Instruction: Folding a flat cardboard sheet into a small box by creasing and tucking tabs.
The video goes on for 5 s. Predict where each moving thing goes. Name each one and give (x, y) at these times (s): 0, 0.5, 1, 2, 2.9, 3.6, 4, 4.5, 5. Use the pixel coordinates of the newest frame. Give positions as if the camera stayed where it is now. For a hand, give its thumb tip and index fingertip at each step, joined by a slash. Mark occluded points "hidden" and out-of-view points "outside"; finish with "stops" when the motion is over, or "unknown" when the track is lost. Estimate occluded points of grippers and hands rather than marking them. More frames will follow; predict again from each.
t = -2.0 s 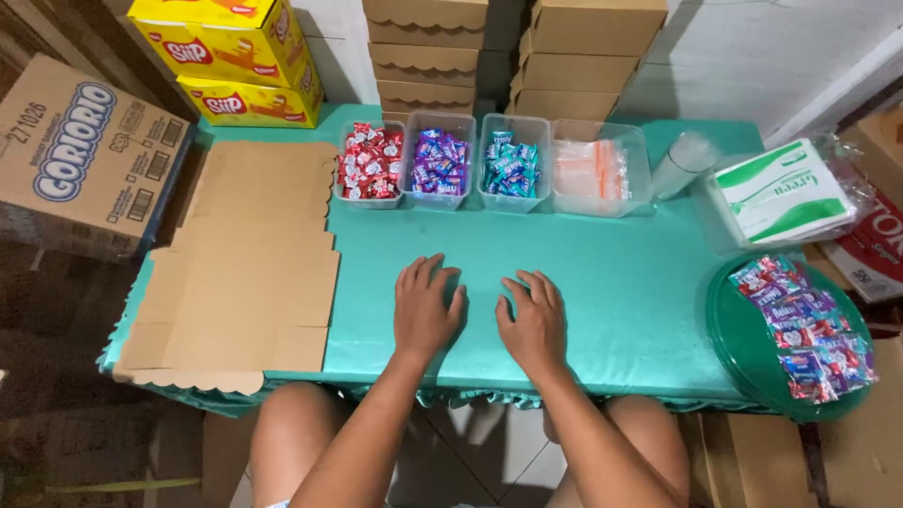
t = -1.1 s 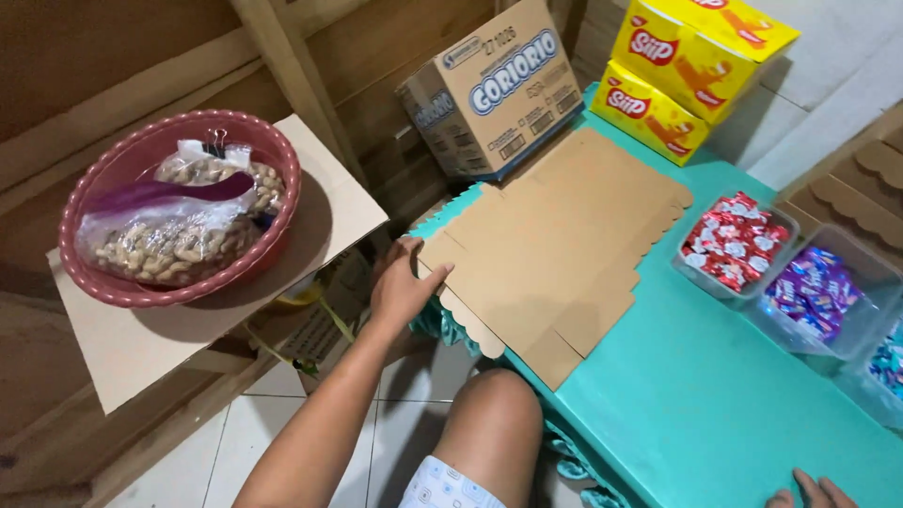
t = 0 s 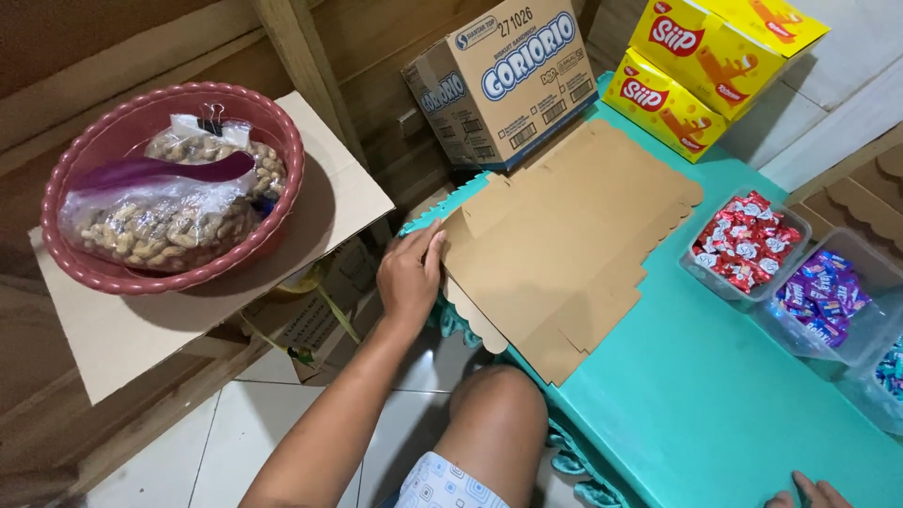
flat brown cardboard box sheet: (567, 247) (571, 247) (569, 246) (835, 296) (749, 505) outside outside (777, 500) outside
left hand: (440, 239)/(438, 223) (462, 255)/(452, 238) (485, 289)/(486, 263) (625, 317)/(617, 304) (689, 375)/(699, 322) (693, 382)/(723, 378) (696, 384)/(723, 379) (699, 382)/(727, 374) (774, 468)/(789, 437)
right hand: (783, 483)/(804, 470) (780, 498)/(799, 481) (778, 493)/(796, 477) outside outside outside outside outside (783, 470)/(802, 444)

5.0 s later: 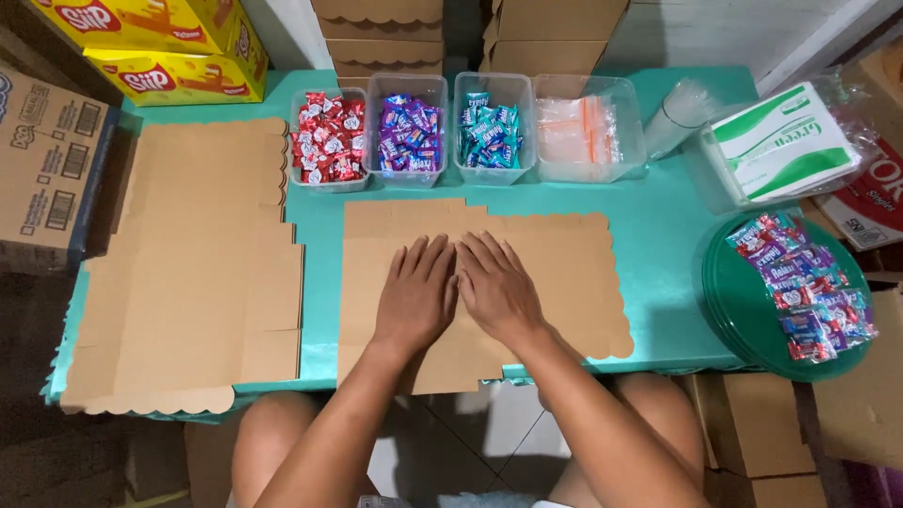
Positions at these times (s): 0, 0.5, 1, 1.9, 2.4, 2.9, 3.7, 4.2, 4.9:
flat brown cardboard box sheet: (483, 291) (483, 291) (483, 291) (483, 291) (483, 291) (481, 297) (486, 295) (493, 247) (493, 272)
left hand: (455, 278)/(451, 247) (443, 274)/(416, 240) (401, 267)/(374, 234) (428, 309)/(415, 270) (337, 283)/(317, 267) (351, 279)/(338, 260) (337, 291)/(337, 283) (301, 274)/(308, 268) (353, 300)/(349, 290)
right hand: (462, 272)/(458, 244) (493, 274)/(508, 238) (573, 255)/(590, 228) (498, 297)/(520, 252) (620, 247)/(635, 239) (615, 257)/(614, 251) (621, 272)/(632, 265) (667, 245)/(668, 245) (631, 265)/(627, 255)

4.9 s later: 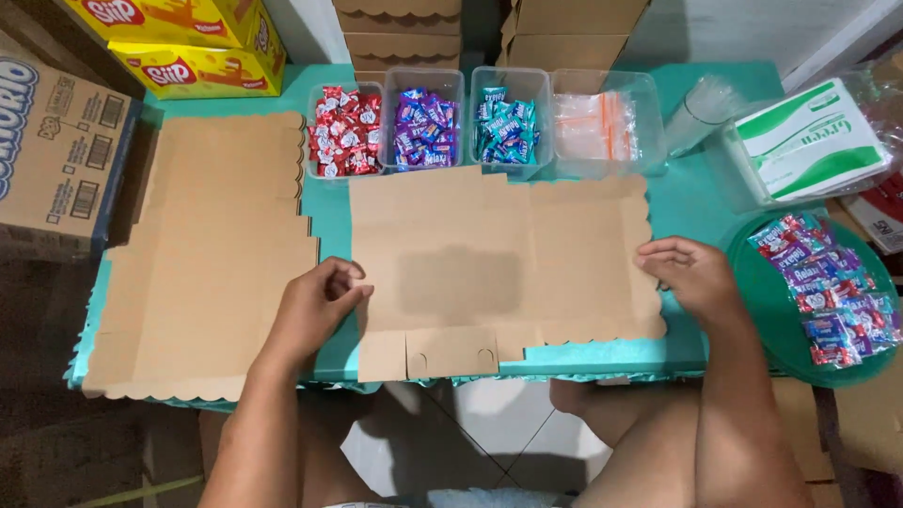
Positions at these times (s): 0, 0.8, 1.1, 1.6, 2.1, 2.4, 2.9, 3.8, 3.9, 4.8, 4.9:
left hand: (365, 293)/(361, 283) (368, 300)/(388, 290) (371, 363)/(373, 322) (367, 378)/(365, 343) (366, 310)/(368, 300) (370, 299)/(368, 293) (366, 296)/(367, 288) (377, 303)/(385, 308) (386, 320)/(389, 330) (412, 325)/(411, 333) (413, 311)/(413, 326)
right hand: (647, 265)/(643, 255) (596, 269)/(594, 253) (473, 316)/(461, 297) (390, 376)/(394, 341) (399, 319)/(394, 287) (397, 315)/(395, 303) (378, 314)/(371, 314) (479, 332)/(468, 311) (492, 343)/(482, 325) (492, 328)/(487, 314) (490, 314)/(490, 318)

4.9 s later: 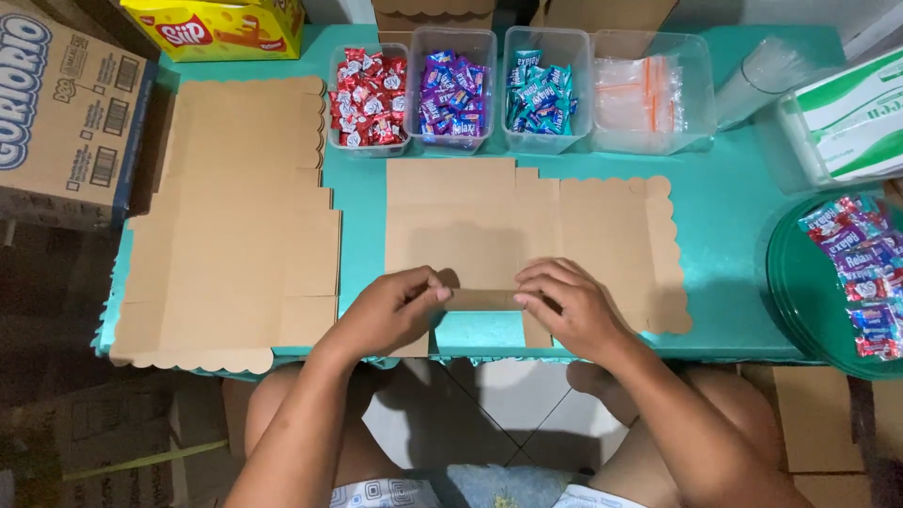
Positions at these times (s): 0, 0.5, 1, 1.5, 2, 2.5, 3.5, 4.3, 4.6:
left hand: (441, 293)/(439, 308) (442, 269)/(438, 267) (429, 277)/(435, 266) (429, 277)/(439, 265) (425, 275)/(437, 274) (470, 326)/(461, 335) (525, 320)/(527, 305) (515, 287)/(521, 274) (509, 278)/(518, 272)
right hand: (520, 297)/(519, 301) (510, 274)/(515, 263) (513, 291)/(511, 276) (443, 282)/(442, 274) (515, 284)/(518, 271) (521, 354)/(513, 328) (564, 308)/(564, 308) (534, 299)/(523, 294) (522, 297)/(508, 292)

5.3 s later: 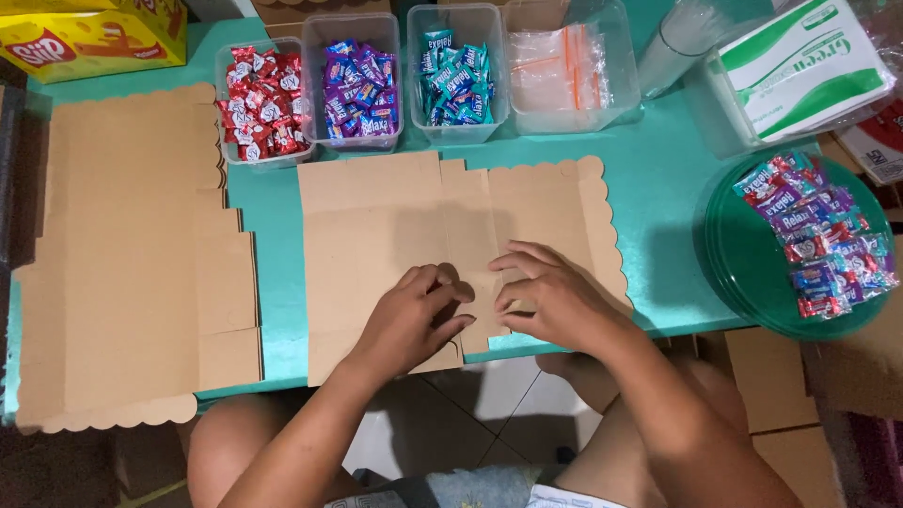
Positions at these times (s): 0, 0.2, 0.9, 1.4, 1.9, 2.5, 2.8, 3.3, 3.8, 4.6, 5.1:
flat brown cardboard box sheet: (461, 255) (461, 255) (455, 263) (444, 263) (442, 261) (445, 264) (450, 261) (454, 261) (451, 263) (477, 257) (477, 257)
left hand: (466, 324)/(462, 304) (469, 319)/(481, 308) (522, 328)/(515, 314) (516, 291)/(505, 286) (515, 289)/(516, 284) (513, 291)/(511, 287) (516, 294)/(510, 289) (513, 289)/(519, 278) (523, 309)/(517, 314) (408, 285)/(424, 264) (299, 214)/(294, 197)
right hand: (504, 323)/(505, 316) (501, 323)/(505, 317) (575, 327)/(565, 303) (602, 289)/(591, 274) (596, 280)/(594, 279) (576, 288)/(566, 287) (573, 302)/(571, 300) (531, 294)/(541, 306) (602, 320)/(600, 319) (541, 300)/(528, 287) (350, 210)/(355, 168)

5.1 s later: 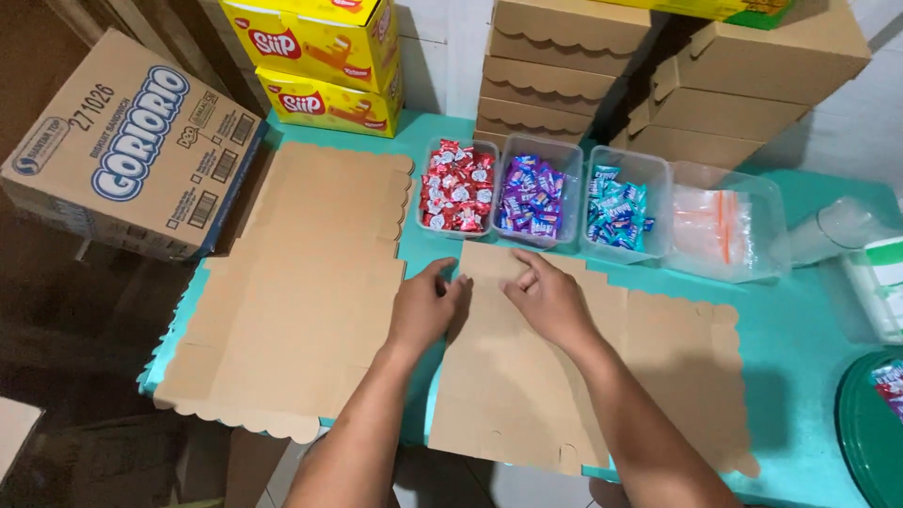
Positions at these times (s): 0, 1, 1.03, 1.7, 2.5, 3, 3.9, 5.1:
left hand: (461, 282)/(454, 266) (451, 251)/(466, 270) (450, 252)/(465, 272) (453, 317)/(461, 286) (443, 309)/(462, 282) (461, 285)/(460, 277) (498, 287)/(498, 288) (490, 269)/(504, 270)
right hand: (505, 292)/(514, 257) (509, 284)/(507, 274) (509, 286)/(506, 277) (497, 307)/(498, 298) (510, 309)/(499, 293) (489, 314)/(488, 291) (585, 323)/(586, 290) (588, 312)/(582, 298)

